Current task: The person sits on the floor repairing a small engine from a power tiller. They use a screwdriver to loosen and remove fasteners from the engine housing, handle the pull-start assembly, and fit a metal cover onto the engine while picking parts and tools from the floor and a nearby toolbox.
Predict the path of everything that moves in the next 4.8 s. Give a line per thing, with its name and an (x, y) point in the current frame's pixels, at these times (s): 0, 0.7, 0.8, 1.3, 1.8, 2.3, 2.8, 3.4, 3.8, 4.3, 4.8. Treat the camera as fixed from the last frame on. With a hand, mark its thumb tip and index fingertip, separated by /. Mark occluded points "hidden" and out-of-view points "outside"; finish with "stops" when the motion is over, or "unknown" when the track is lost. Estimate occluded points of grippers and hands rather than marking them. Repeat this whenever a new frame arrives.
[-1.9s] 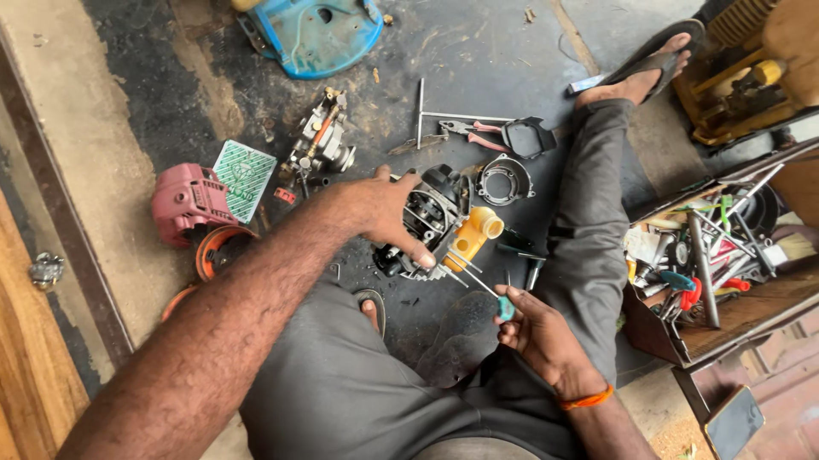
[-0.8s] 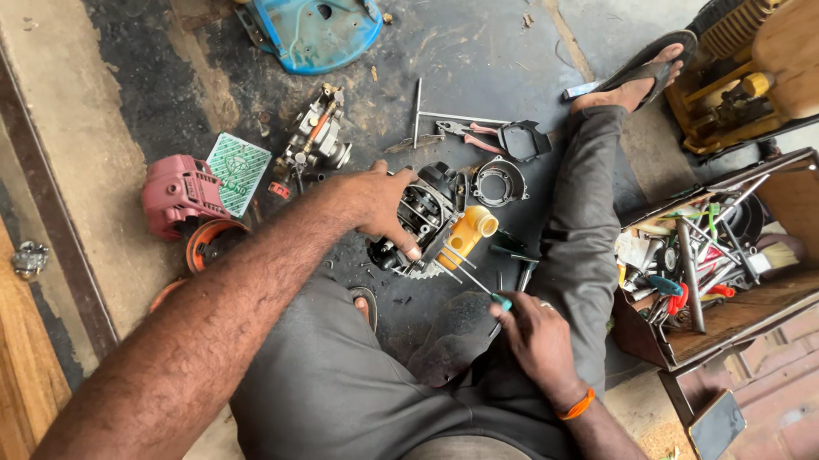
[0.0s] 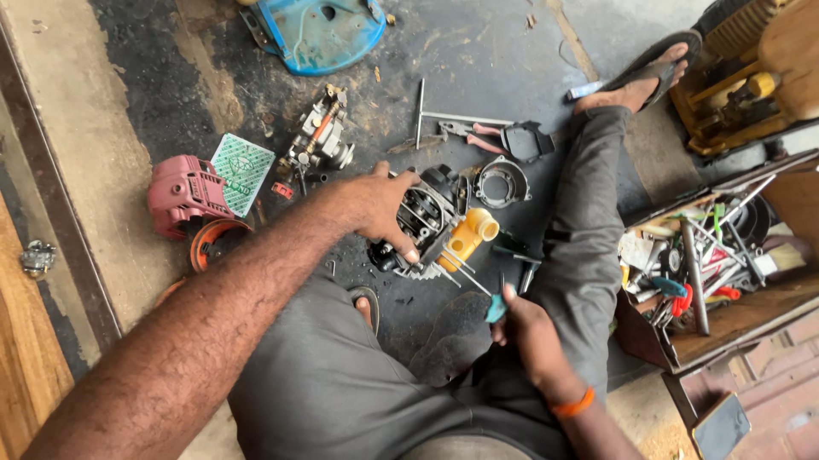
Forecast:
teal T-handle screwdriver: (484, 291) (489, 294) (484, 287) (478, 290) (483, 291) (484, 288) (477, 281) (485, 281) (484, 288) (492, 282) (504, 257)
right hand: (495, 303)/(497, 299) (495, 306)/(498, 314) (503, 290)/(496, 318) (485, 293)/(467, 295) (496, 282)/(464, 283) (481, 294)/(482, 277) (481, 293)/(477, 266) (475, 283)/(471, 299) (474, 291)/(476, 289) (490, 291)/(497, 281) (502, 268)/(508, 253)

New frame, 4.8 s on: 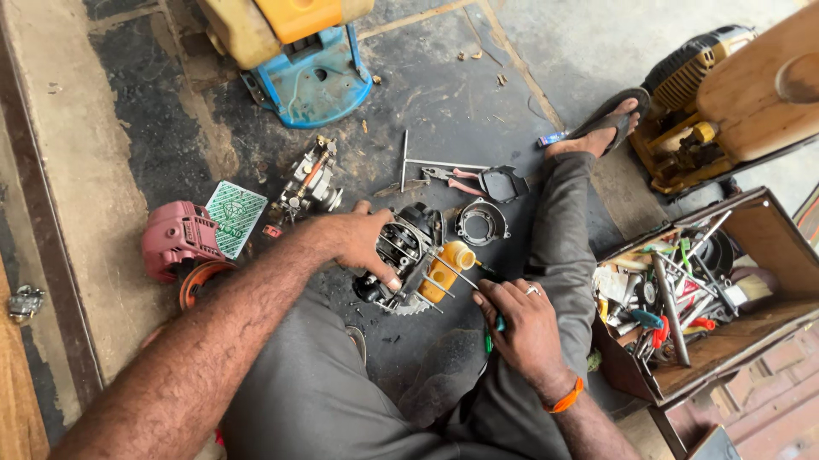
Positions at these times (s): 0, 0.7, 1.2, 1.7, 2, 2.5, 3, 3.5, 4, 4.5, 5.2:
teal T-handle screwdriver: (477, 290) (479, 290) (517, 277) (459, 292) (460, 298) (471, 353) (452, 332) (458, 338) (454, 332) (458, 338) (460, 338)
right hand: (476, 300)/(481, 286) (476, 300)/(483, 300) (505, 296)/(514, 289) (457, 291)/(450, 291) (460, 305)/(463, 304) (474, 370)/(462, 343) (460, 349)/(450, 325) (475, 330)/(456, 316) (462, 372)/(463, 333) (492, 335)/(468, 322) (485, 343)/(474, 324)

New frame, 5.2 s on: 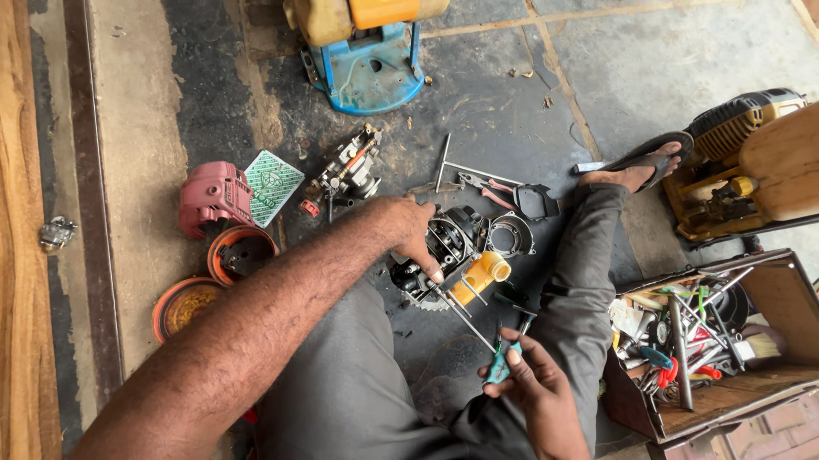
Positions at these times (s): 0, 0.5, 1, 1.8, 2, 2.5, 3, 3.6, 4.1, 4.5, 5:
small engine with yellow fuel tank: (450, 258) (449, 258) (452, 261) (440, 256) (443, 256) (441, 250) (448, 273) (437, 259) (431, 249) stops
teal T-handle screwdriver: (488, 344) (505, 360) (468, 336) (473, 318) stops
left hand: (437, 283)/(423, 204) (427, 280)/(424, 200) (438, 285)/(430, 204) (426, 208)/(413, 214) (425, 210)/(415, 217) (430, 178)/(415, 189) (428, 211)/(414, 242) (416, 195)/(402, 222) (421, 187)/(403, 203) (409, 180)/(387, 195) (434, 184)/(410, 215)
right hand: (513, 353)/(501, 333) (532, 364)/(518, 345) (474, 338)/(468, 322) (448, 308)/(527, 257) (451, 299)/(525, 248) (456, 307)/(522, 240) (506, 288)/(496, 267) (497, 272)/(493, 253) (502, 265)/(485, 256) (515, 270)/(502, 263) (465, 272)/(497, 251)

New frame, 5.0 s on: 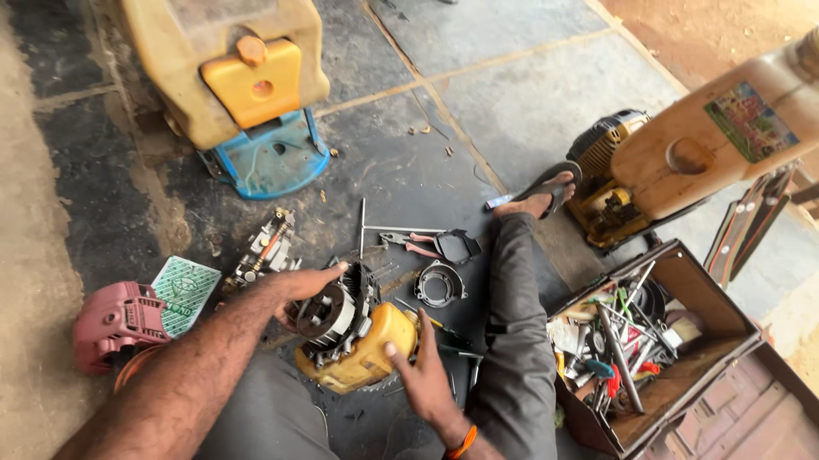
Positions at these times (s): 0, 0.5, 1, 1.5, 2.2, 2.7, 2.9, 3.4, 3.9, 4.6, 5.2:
small engine with yellow fuel tank: (351, 330) (350, 326) (363, 321) (360, 353) (392, 355) (387, 359) stops
round silver metal engine cover: (439, 285) (439, 285) (439, 285) (439, 285) (439, 285) (439, 285) (439, 285) (435, 283) (450, 294) (430, 338) (409, 326)
left hand: (345, 263)/(332, 296) (330, 281)/(330, 281) (293, 220)/(333, 253) (351, 275)/(337, 289) (381, 306)/(342, 317) (371, 302)/(326, 313) (361, 291)/(330, 287) (331, 298)/(301, 292) (349, 286)/(321, 273) (419, 258)/(448, 292) (397, 331)/(394, 287)
right hand: (391, 346)/(421, 313) (389, 345)/(400, 312) (363, 391)/(398, 344) (428, 336)/(411, 331) (439, 338)/(422, 338) (454, 327)/(429, 331) (438, 311)/(442, 313) (403, 292)/(452, 253) (427, 275)/(470, 267) (436, 296)/(435, 260) (430, 259)/(410, 272)

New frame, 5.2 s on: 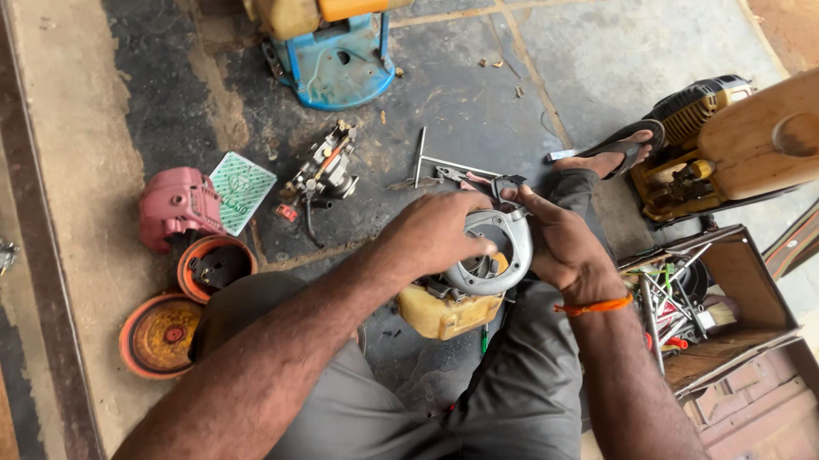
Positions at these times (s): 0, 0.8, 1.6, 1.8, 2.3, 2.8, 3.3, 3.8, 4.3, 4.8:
small engine with yellow fuel tank: (448, 287) (448, 286) (447, 289) (450, 288) (458, 287) (463, 288) (458, 287) (436, 286) (434, 288) (430, 289)
round silver metal engine cover: (489, 252) (456, 257) (459, 257) (460, 256) (464, 257) (461, 263) (460, 257) stops
left hand: (490, 250)/(490, 209) (438, 231)/(432, 229) (439, 229)/(435, 227) (441, 227)/(434, 225) (454, 219)/(447, 216) (457, 227)/(452, 219) (446, 228)/(445, 227) (431, 238)/(435, 225) (437, 236)/(435, 222) (435, 242)/(433, 227)
right hand: (527, 187)/(504, 197) (485, 237)/(477, 228) (455, 297)/(466, 229) (456, 294)/(464, 243) (465, 287)/(477, 254) (455, 292)/(468, 255) (488, 248)/(491, 221) (514, 239)/(485, 230) (511, 251)/(483, 240) (497, 259)/(482, 238)

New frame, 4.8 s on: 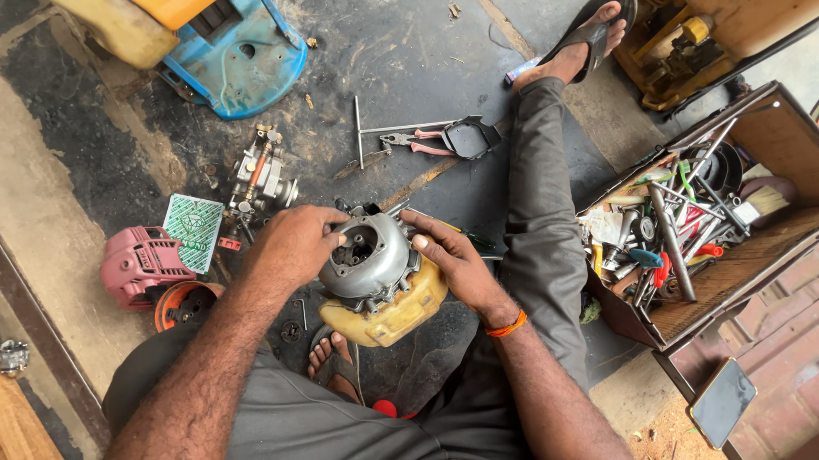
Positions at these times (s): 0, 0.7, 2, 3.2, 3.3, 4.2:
small engine with yellow fuel tank: (379, 280) (375, 280) (367, 285) (370, 293) (366, 295) (377, 287)
left hand: (343, 241)/(344, 221) (344, 241)/(342, 221) (334, 224)/(336, 215) (367, 249)/(365, 224) (365, 250)/(362, 225) (345, 273)/(334, 241)
right hand: (416, 240)/(401, 216) (415, 242)/(398, 224) (365, 298)/(366, 247) (354, 307)/(351, 226) (348, 310)/(346, 223) (313, 191)/(339, 154)

